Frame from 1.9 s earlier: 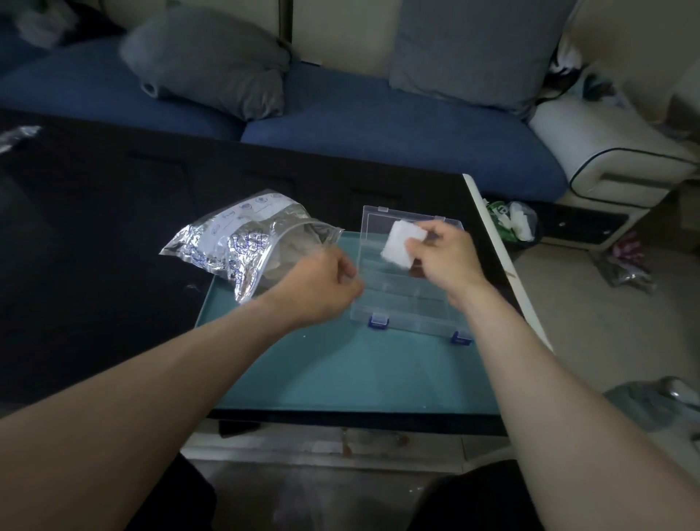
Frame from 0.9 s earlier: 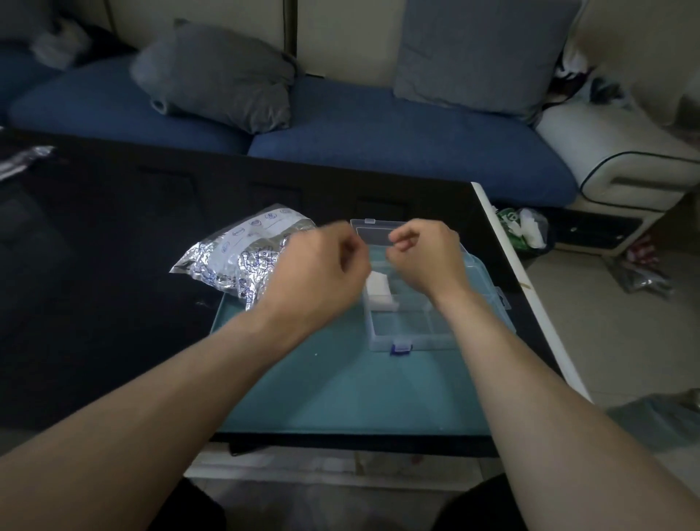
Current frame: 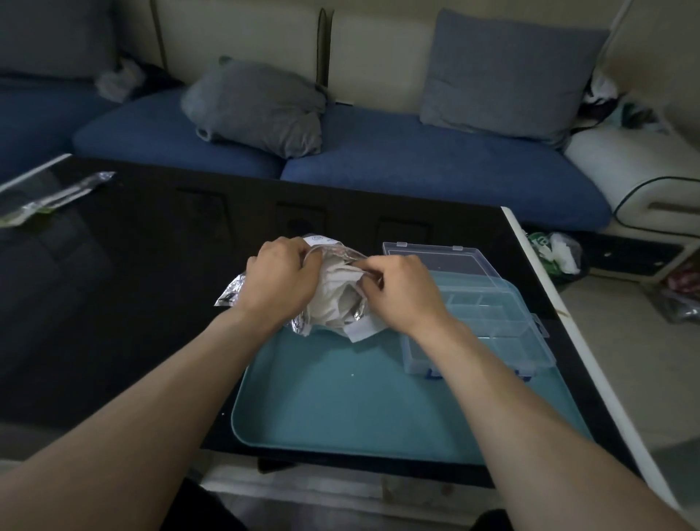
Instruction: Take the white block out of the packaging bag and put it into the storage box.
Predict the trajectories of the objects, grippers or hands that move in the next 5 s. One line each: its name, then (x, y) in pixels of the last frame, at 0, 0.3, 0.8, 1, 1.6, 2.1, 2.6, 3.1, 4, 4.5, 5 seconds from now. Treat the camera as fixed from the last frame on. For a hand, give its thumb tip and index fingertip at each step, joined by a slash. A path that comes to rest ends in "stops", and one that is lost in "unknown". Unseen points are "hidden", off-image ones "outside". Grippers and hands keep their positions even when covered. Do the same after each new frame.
white square pad stack: (350, 282) (389, 275) (441, 295) (440, 304) (457, 272) (438, 287) (433, 285) (420, 291) (425, 301) (429, 311) (430, 307)
left hand: (320, 245)/(312, 274) (333, 259)/(320, 261) (444, 279)/(425, 241) (425, 275)/(425, 291) (403, 280)/(406, 280) (406, 275)/(428, 280) (413, 272)/(424, 275) (422, 289)/(416, 277) (438, 285)/(433, 288) (430, 301)/(432, 297) (426, 302)/(421, 296)
right hand: (363, 273)/(350, 273) (399, 278)/(411, 294) (452, 309)/(444, 302) (442, 314)/(438, 306) (467, 278)/(461, 282) (431, 290)/(429, 295) (437, 297)/(451, 289) (425, 307)/(445, 287) (433, 317)/(445, 310) (448, 316)/(450, 309) (460, 290)/(468, 286)

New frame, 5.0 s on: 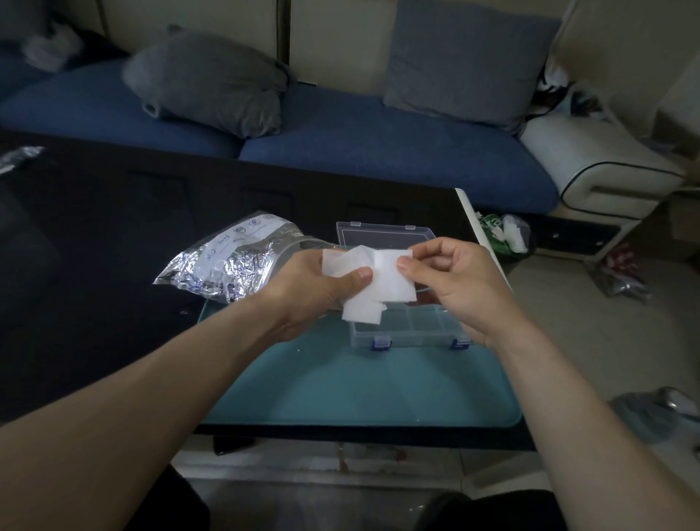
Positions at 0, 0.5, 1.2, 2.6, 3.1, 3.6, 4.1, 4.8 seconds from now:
white square pad stack: (371, 280) (361, 274) (364, 261) (363, 283) (352, 290) (347, 301) (343, 297) (355, 298)
left hand: (366, 275)/(364, 270) (356, 244)/(360, 262) (352, 247)/(355, 251) (360, 235)/(400, 283) (387, 276)/(391, 282) (392, 281)/(399, 280) (390, 284)/(388, 278) (388, 297)/(394, 286)
right hand: (398, 263)/(405, 258) (372, 266)/(379, 266) (380, 259)/(385, 263) (367, 276)/(364, 283) (341, 342)/(356, 221) (330, 339)/(339, 269) (327, 340)/(343, 264) (330, 334)/(341, 277)

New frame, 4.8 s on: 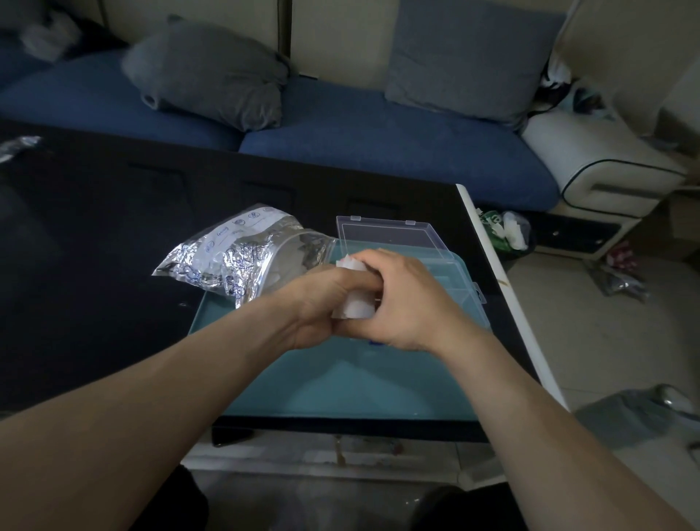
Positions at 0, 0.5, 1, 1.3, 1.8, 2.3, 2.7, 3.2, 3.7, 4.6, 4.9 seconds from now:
silver foil packaging bag: (243, 253) (243, 253) (243, 253) (243, 253) (243, 253) (243, 253) (243, 253) (243, 255) (239, 261) (233, 265) (231, 262)
white square pad stack: (354, 290) (354, 283) (383, 254) (394, 256) (359, 278) (357, 284) (352, 281) stops
left hand: (388, 291)/(394, 280) (379, 320)/(383, 303) (382, 322)/(378, 324) (356, 295)/(344, 290) (355, 305)/(342, 279) (357, 308)/(344, 282) (354, 252)/(352, 262) (269, 235)/(262, 236) (251, 226)/(251, 251) (250, 220)/(259, 237) (243, 216)/(249, 240)
right hand: (329, 327)/(341, 270) (336, 337)/(338, 265) (394, 249)/(394, 241) (407, 247)/(401, 236) (364, 259)/(382, 249) (366, 283)/(366, 277) (369, 244)/(361, 248) (278, 286)/(290, 267) (251, 256)/(264, 256) (262, 286)/(257, 263) (265, 266)/(269, 258)

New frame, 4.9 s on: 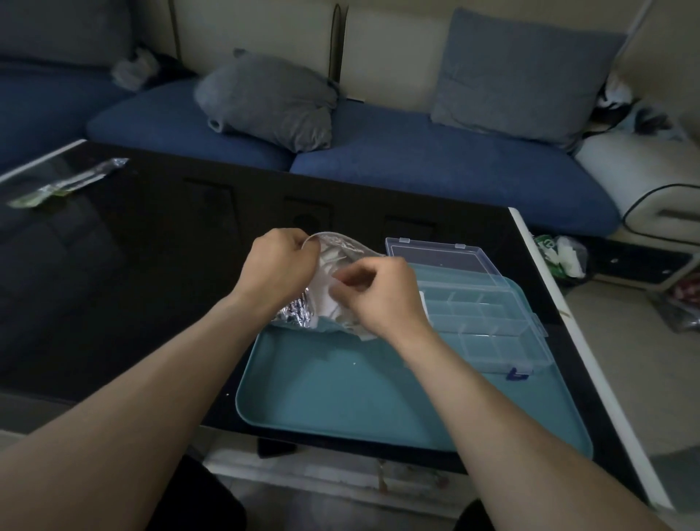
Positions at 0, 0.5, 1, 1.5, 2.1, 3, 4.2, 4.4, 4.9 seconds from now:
thick white pad bunch: hidden (353, 284) (338, 283) (359, 287) (446, 287) (441, 285) (437, 309) (428, 304) (429, 300)
left hand: (313, 238)/(316, 260) (329, 251)/(333, 250) (327, 255)/(343, 259) (332, 249)/(333, 256) (394, 256)/(388, 208) (427, 259)/(424, 261) (440, 284)/(440, 293) (432, 285)/(426, 290) (428, 286)/(433, 290)
right hand: (330, 286)/(333, 278) (353, 266)/(359, 266) (322, 299)/(325, 269) (364, 277)/(363, 270) (447, 286)/(447, 268) (454, 283)/(445, 271) (455, 271)/(451, 267) (433, 315)/(452, 278) (440, 298)/(459, 286)

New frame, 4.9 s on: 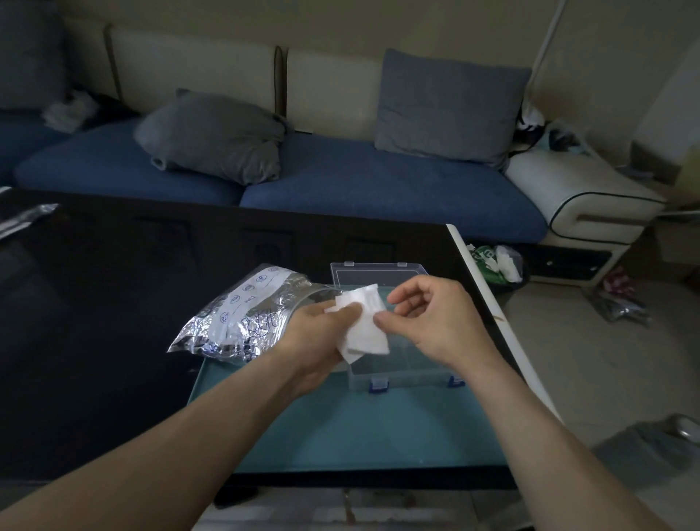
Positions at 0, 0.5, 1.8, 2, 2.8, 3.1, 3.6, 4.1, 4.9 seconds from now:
thick white pad bunch: (362, 322) (370, 327) (373, 330) (370, 329) (370, 330) (378, 323) (378, 313) (367, 335) (370, 318)
left hand: (360, 308)/(368, 311) (360, 315)/(363, 316) (363, 324)/(366, 322) (370, 324)/(374, 318) (376, 344)/(373, 322) (367, 333)/(369, 325) (364, 327)/(356, 324) (380, 363)/(375, 341) (353, 317)/(355, 314)
right hand: (370, 319)/(387, 305) (386, 329)/(400, 303) (388, 321)/(393, 307) (386, 315)/(390, 305) (377, 314)/(383, 307) (398, 308)/(400, 305) (408, 287)/(411, 281) (369, 330)/(379, 315) (410, 315)/(407, 295)

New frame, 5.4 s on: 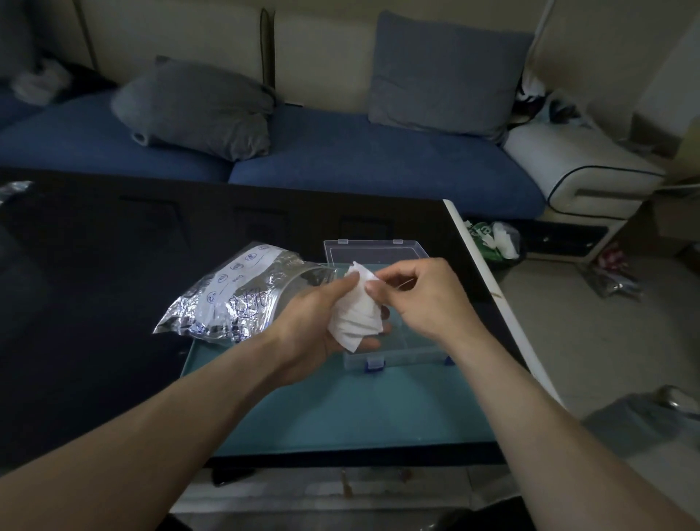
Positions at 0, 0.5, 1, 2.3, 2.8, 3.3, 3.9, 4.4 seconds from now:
thick white pad bunch: (357, 309) (375, 295) (392, 292) (341, 314) (346, 321) (329, 333) (319, 343) (336, 354)
single white pad: hidden hidden hidden (357, 364) (357, 364) (357, 364) (361, 342) hidden
left hand: (359, 282)/(381, 295) (352, 332)/(381, 323) (367, 289)/(386, 306) (368, 269)/(386, 279) (370, 278)/(390, 288) (345, 316)/(344, 311) (342, 323)/(343, 327) (390, 312)/(389, 341)
right hand: (368, 287)/(368, 277) (387, 288)/(386, 279) (392, 289)/(392, 273) (327, 351)/(325, 280) (321, 359)/(336, 241) (383, 321)/(392, 334) (368, 342)/(378, 321) (347, 344)/(358, 304)

